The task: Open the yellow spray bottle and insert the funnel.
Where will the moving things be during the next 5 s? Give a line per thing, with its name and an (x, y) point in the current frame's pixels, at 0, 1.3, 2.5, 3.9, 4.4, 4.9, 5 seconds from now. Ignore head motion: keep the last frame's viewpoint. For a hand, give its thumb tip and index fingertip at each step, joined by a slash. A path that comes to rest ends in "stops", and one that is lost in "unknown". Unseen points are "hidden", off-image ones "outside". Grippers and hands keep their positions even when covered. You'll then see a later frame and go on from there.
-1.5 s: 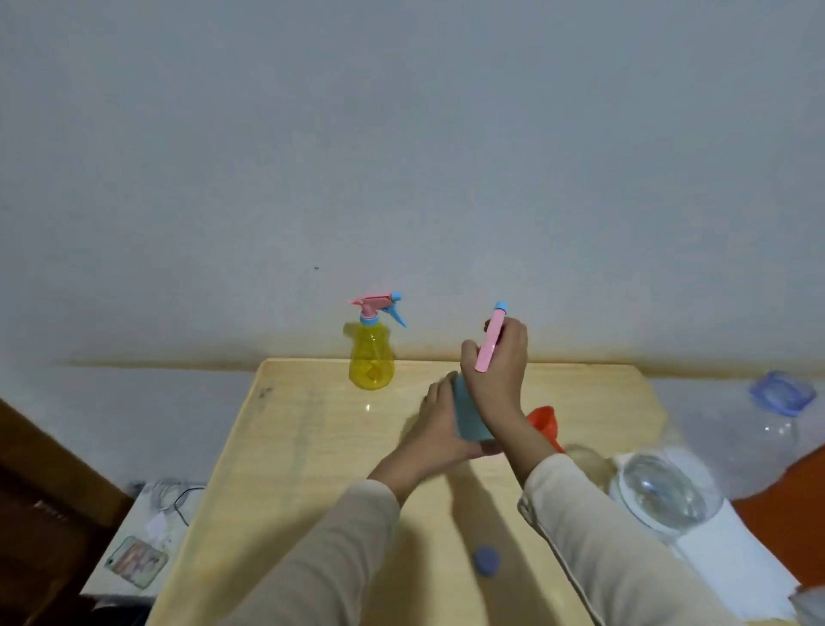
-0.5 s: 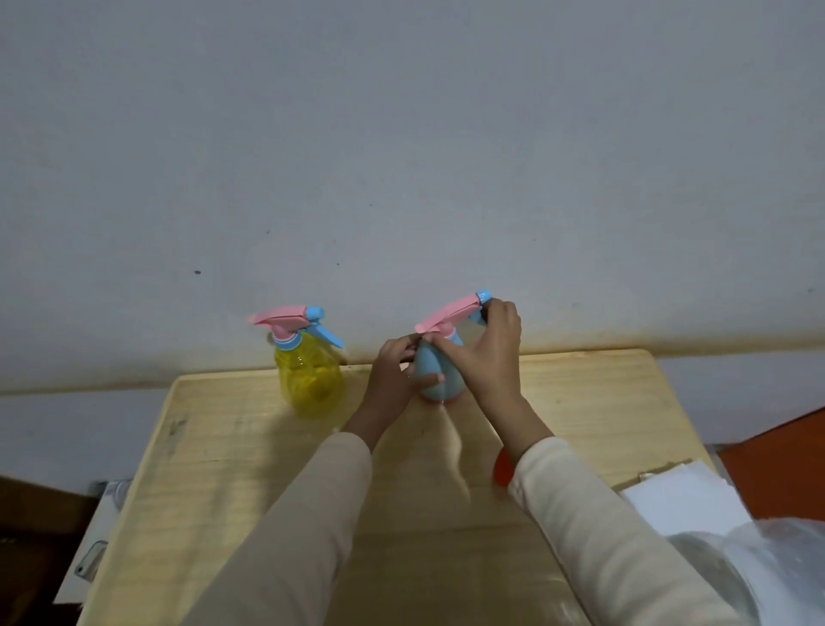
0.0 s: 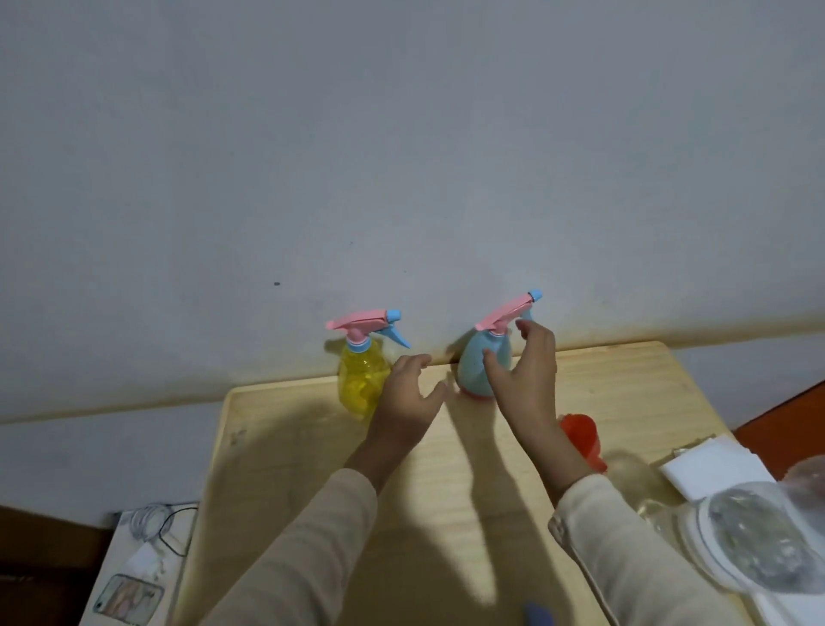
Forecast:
yellow spray bottle: (362, 381) (433, 452) (508, 509) (439, 503) (444, 517) (446, 523) (445, 526)
pink and blue spray nozzle with tube: (365, 324) (467, 336) (622, 351) (505, 502) stops
red funnel: (581, 439) (581, 439) (581, 439) (572, 449) (552, 432) (469, 491) (465, 496)
left hand: (448, 383)/(434, 363) (441, 454)/(431, 385) (528, 523)/(506, 440) (460, 539)/(416, 457) (468, 553)/(424, 474) (462, 548)/(423, 479) (461, 545)/(427, 482)
right hand: (488, 347)/(515, 319) (464, 363)/(438, 359) (585, 381)/(582, 374) (539, 468)/(596, 410) (516, 451)/(570, 395) (449, 543)/(485, 437) (442, 546)/(478, 442)

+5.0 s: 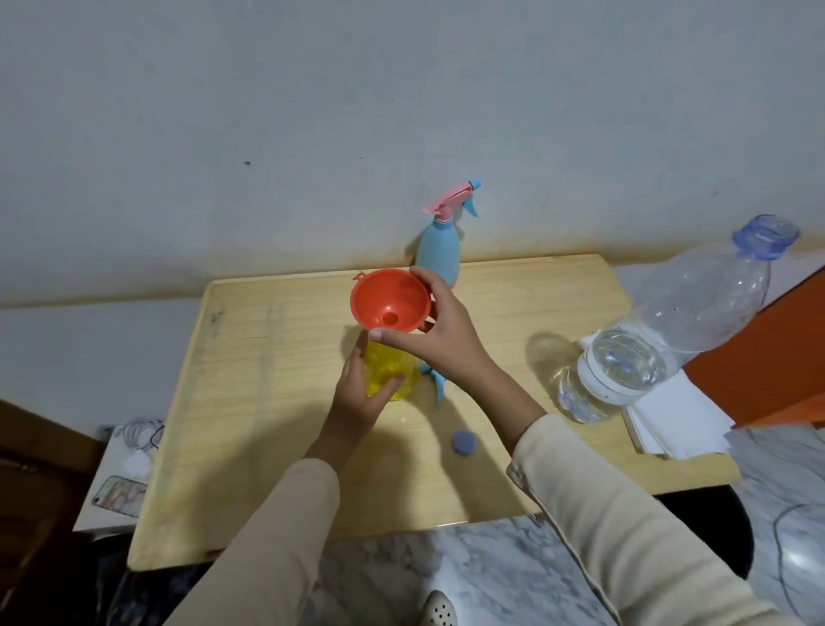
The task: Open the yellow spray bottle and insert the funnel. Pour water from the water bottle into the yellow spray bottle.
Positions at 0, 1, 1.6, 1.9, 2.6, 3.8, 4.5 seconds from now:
clear plastic water bottle: (672, 328) (672, 328) (657, 340) (655, 327) (597, 314) (573, 354) (581, 341)
left hand: (400, 376)/(373, 325) (427, 422)/(402, 393) (762, 319)/(699, 218) (744, 316)/(689, 222) (627, 250)/(550, 175) (471, 337)/(430, 319) (472, 331)/(437, 319)
right hand: (370, 332)/(405, 270) (459, 412)/(493, 349) (602, 389)/(632, 369) (603, 371)/(650, 322) (579, 377)/(622, 264) (571, 399)/(548, 296) (579, 390)/(553, 286)

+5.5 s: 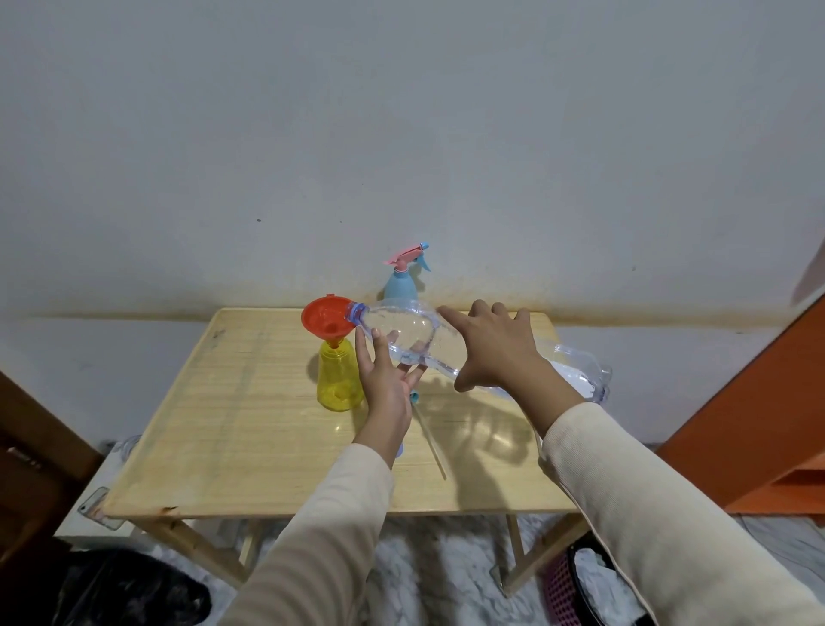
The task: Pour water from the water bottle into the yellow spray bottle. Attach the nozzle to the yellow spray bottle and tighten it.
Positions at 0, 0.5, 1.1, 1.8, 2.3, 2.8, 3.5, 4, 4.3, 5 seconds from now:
clear plastic water bottle: (467, 350) (467, 355) (484, 340) (517, 325) (519, 330) (517, 332) (523, 321) stops
left hand: (382, 328)/(369, 324) (383, 323)/(364, 317) (473, 280)/(446, 248) (539, 295)/(529, 247) (544, 304)/(526, 253) (451, 330)/(436, 292) (311, 363)/(292, 334) (343, 369)/(334, 349) stops
right hand: (455, 380)/(440, 303) (452, 381)/(440, 303) (474, 373)/(505, 299) (485, 350)/(534, 305) (503, 353)/(537, 318) (493, 365)/(509, 336) (297, 330)/(343, 297) (302, 331)/(335, 294) (303, 332)/(334, 291) (306, 329)/(335, 280)

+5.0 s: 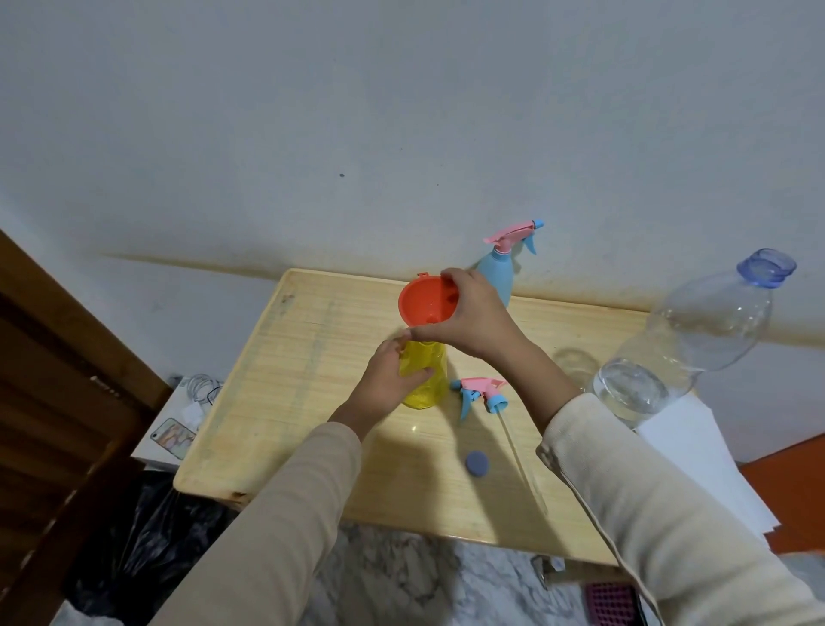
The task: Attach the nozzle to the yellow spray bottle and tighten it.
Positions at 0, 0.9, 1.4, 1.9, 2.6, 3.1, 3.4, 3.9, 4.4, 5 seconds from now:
pink and blue spray nozzle with tube: (480, 387) (480, 387) (480, 387) (480, 387) (480, 387) (480, 387) (480, 387) (478, 388) (488, 287) (471, 186)
red funnel: (427, 301) (426, 301) (425, 305) (432, 303) (531, 363) (543, 374) (544, 377) (529, 367) stops
right hand: (403, 330)/(438, 266) (404, 331)/(435, 267) (405, 336)/(433, 269) (407, 334)/(442, 273) (502, 381)/(543, 348) (516, 384)/(556, 352) (520, 378)/(546, 343) (489, 404)/(498, 401) (493, 312)/(507, 301) (461, 219)/(475, 198)

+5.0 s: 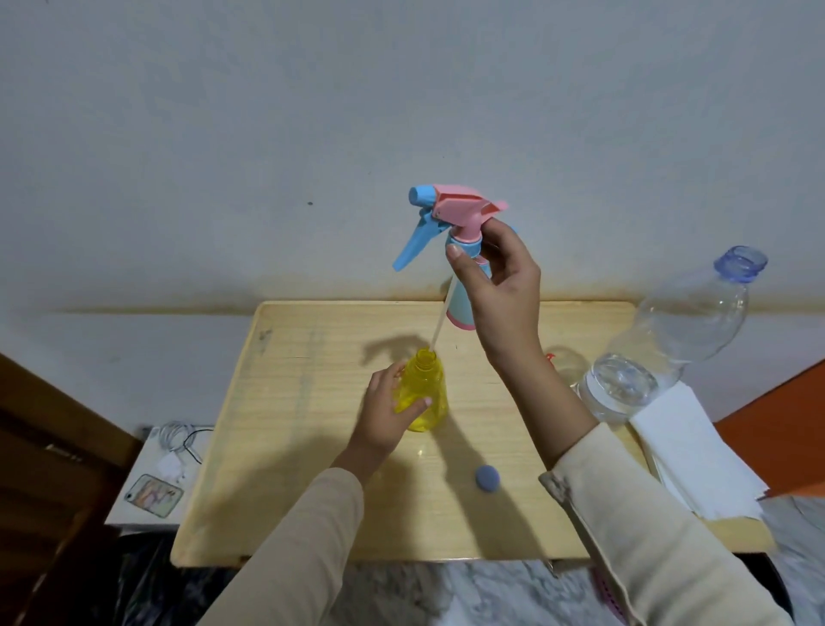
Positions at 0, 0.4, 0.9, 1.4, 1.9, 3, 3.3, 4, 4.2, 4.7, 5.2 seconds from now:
yellow spray bottle: (423, 391) (421, 394) (425, 386) (439, 385) (445, 368) (453, 384) (454, 388) (446, 376) (444, 375) (457, 367) (451, 364)
pink and blue spray nozzle with tube: (458, 213) (423, 328) (429, 329) (451, 290) (476, 268) (488, 276) (489, 277) (488, 267) (474, 265) (479, 247) (488, 254)
left hand: (428, 400)/(407, 362) (433, 401)/(409, 364) (449, 405)/(407, 354) (452, 401)/(423, 337) (462, 389)/(429, 314) (475, 405)/(443, 329) (476, 408)/(446, 332) (469, 397)/(432, 320) (467, 394)/(430, 319) (475, 384)/(441, 308) (473, 383)/(435, 308)
right hand: (454, 248)/(463, 224) (421, 347)/(430, 328) (422, 353)/(427, 339) (445, 326)/(452, 315) (461, 300)/(463, 288) (480, 309)/(463, 304) (479, 306)/(464, 303) (452, 305)/(462, 287) (467, 296)/(454, 289) (456, 292)/(468, 275) (475, 288)/(465, 284)

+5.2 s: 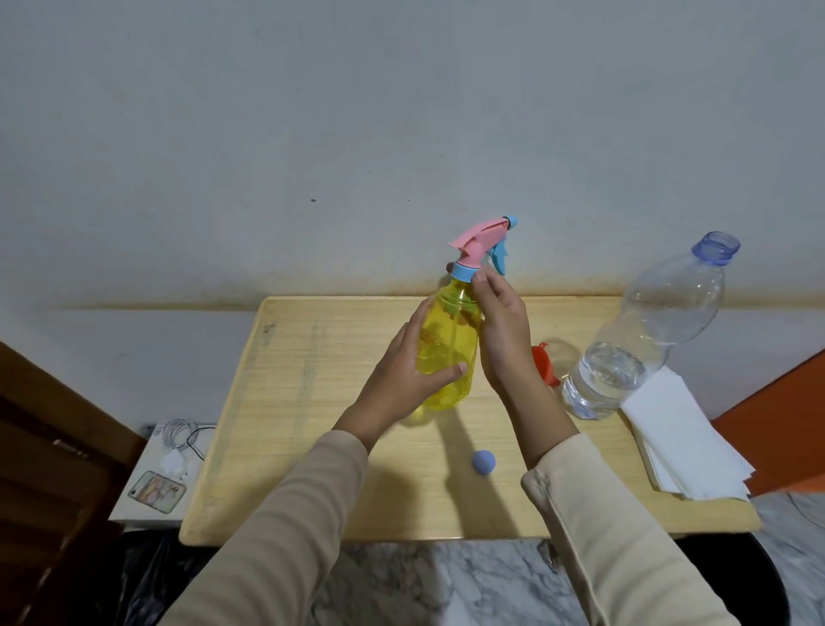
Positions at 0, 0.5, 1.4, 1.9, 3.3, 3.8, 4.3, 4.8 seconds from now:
yellow spray bottle: (447, 346) (440, 351) (450, 351) (453, 360) (415, 394) (386, 407) (398, 473) (388, 495)
pink and blue spray nozzle with tube: (481, 241) (476, 248) (505, 266) (499, 252) (445, 287) (396, 295) (373, 364) (359, 380)
left hand: (468, 363)/(432, 294) (458, 369)/(423, 298) (474, 383)/(431, 304) (475, 389)/(441, 304) (435, 429)/(401, 346) (350, 405)/(334, 387) (304, 451)/(284, 457) (297, 460)/(284, 462)
right hand: (469, 274)/(460, 270) (453, 280)/(452, 268) (474, 282)/(464, 300) (470, 277)/(458, 282) (418, 283)/(434, 293) (383, 299)/(383, 301) (366, 377)/(368, 384) (350, 394)/(357, 400)

